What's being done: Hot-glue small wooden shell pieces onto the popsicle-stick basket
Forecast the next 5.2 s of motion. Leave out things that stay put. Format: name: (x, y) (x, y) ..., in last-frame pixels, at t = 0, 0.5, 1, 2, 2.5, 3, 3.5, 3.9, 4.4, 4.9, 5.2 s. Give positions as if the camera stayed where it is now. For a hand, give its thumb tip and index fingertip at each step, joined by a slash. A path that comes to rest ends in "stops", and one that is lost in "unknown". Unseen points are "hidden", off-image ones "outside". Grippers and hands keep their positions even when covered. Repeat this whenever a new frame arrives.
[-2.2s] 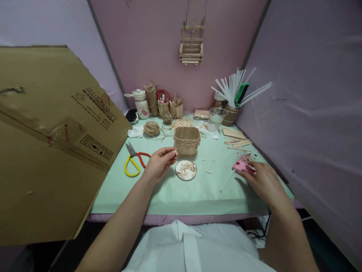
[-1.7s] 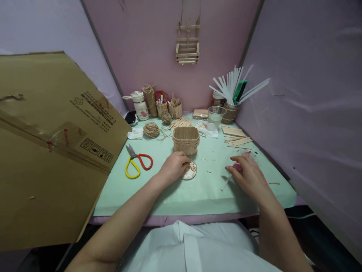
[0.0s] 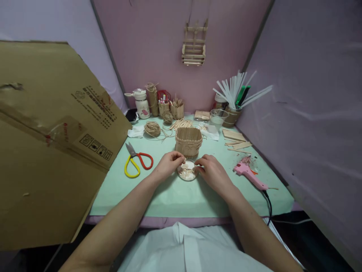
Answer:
small wooden shell piece: hidden (191, 162) (190, 157) (191, 158) (192, 158) (192, 159) (193, 159) (193, 160) (204, 178) (204, 184) (204, 184)
left hand: (185, 158)/(185, 161) (187, 156)/(186, 158) (188, 154)/(186, 156) (191, 157)/(185, 155) stops
right hand: (198, 166)/(195, 167) (193, 162)/(190, 164) (189, 156)/(191, 156) (192, 156)/(196, 152) (192, 157)/(197, 152) (192, 157)/(197, 152) (193, 158)/(198, 153) (193, 159)/(198, 154) (206, 180)/(204, 176) (244, 173)/(248, 168) (243, 168)/(244, 168)

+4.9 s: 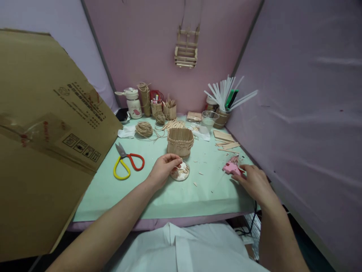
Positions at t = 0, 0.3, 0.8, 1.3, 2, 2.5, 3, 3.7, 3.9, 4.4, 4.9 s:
pink hot glue gun: (233, 168) (234, 167) (213, 166) (211, 166) (211, 167) (211, 168) (210, 169) (234, 169) (230, 169) (234, 171) (234, 171)
small wooden shell piece: (195, 184) (195, 184) (195, 184) (195, 184) (195, 184) (195, 184) (195, 184) (195, 184) (195, 184) (194, 185) (184, 160)
right hand: (233, 172)/(236, 167) (231, 167)/(232, 167) (217, 171)/(206, 174) (215, 171)/(204, 174) (215, 171)/(205, 175) (215, 171)/(205, 174) (214, 172)/(205, 178) (235, 170)/(239, 165) (223, 172)/(222, 168) (199, 182)/(196, 188) (186, 160)/(187, 161)

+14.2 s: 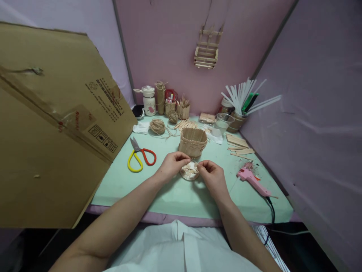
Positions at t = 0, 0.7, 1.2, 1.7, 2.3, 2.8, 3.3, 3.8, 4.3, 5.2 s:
pink hot glue gun: (249, 178) (249, 178) (249, 178) (249, 178) (249, 178) (249, 178) (249, 176) (253, 168) (239, 185) (234, 185)
small wooden ornament: (191, 159) (192, 164) (191, 162) (194, 166) (191, 164) (190, 165) (189, 159) (189, 168) (193, 177) (194, 180)
left hand: (193, 160)/(190, 161) (194, 164)/(192, 165) (195, 164)/(193, 163) (197, 166)/(194, 167) (193, 165)/(192, 166) (194, 166)/(191, 168) (189, 158)/(187, 160) (187, 171)/(190, 170) (189, 180)/(192, 179) (190, 182)/(193, 183)
right hand: (197, 165)/(197, 168) (198, 164)/(195, 166) (198, 165)/(198, 169) (197, 166)/(196, 171) (197, 167)/(197, 172) (209, 164)/(206, 166) (246, 182)/(253, 178) (251, 173)/(242, 172) (244, 186)/(235, 199) (239, 187)/(234, 204)

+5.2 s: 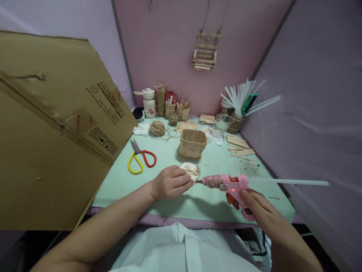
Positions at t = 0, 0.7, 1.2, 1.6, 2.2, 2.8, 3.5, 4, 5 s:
pink hot glue gun: (234, 187) (234, 186) (234, 187) (239, 184) (253, 177) stops
small wooden ornament: (193, 181) (194, 182) (195, 183) (189, 173) (188, 160) (191, 162) (195, 155) (198, 145) (196, 145)
left hand: (190, 184)/(193, 185) (190, 185)/(194, 185) (191, 185)/(192, 186) (187, 175)/(189, 174) (188, 161)/(186, 163) (190, 163)/(190, 165) (185, 157)/(183, 133) (190, 153)/(189, 138) (194, 150)/(190, 139)
right hand: (238, 189)/(234, 205) (239, 189)/(236, 206) (239, 190)/(232, 197) unknown

